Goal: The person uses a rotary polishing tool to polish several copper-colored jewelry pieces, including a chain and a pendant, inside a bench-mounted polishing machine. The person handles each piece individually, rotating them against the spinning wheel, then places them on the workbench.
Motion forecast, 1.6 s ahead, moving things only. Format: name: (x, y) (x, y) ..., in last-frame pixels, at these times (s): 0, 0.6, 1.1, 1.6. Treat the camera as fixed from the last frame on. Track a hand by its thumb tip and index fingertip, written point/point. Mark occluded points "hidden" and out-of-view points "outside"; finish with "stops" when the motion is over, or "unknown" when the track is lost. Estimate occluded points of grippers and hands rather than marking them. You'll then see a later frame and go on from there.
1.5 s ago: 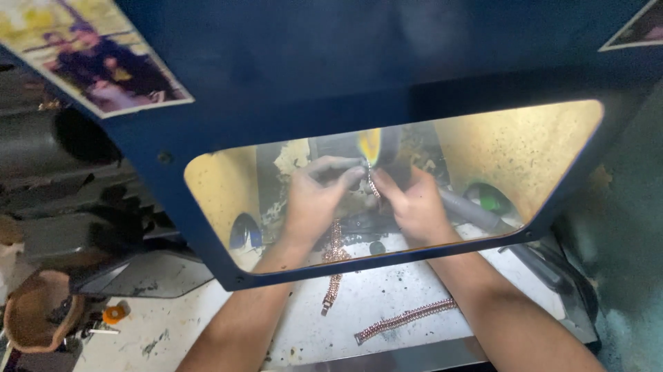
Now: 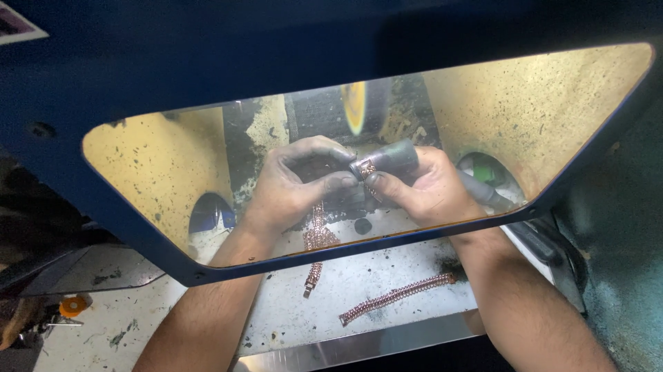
copper chain bracelet: (367, 172) (360, 160) (370, 183) (375, 182)
left hand: (359, 181)/(354, 159) (353, 159)/(349, 144) (358, 195)/(352, 176) (383, 225)/(372, 179)
right hand: (358, 178)/(350, 172) (345, 158)/(344, 169) (371, 188)/(362, 185) (373, 193)/(369, 180)

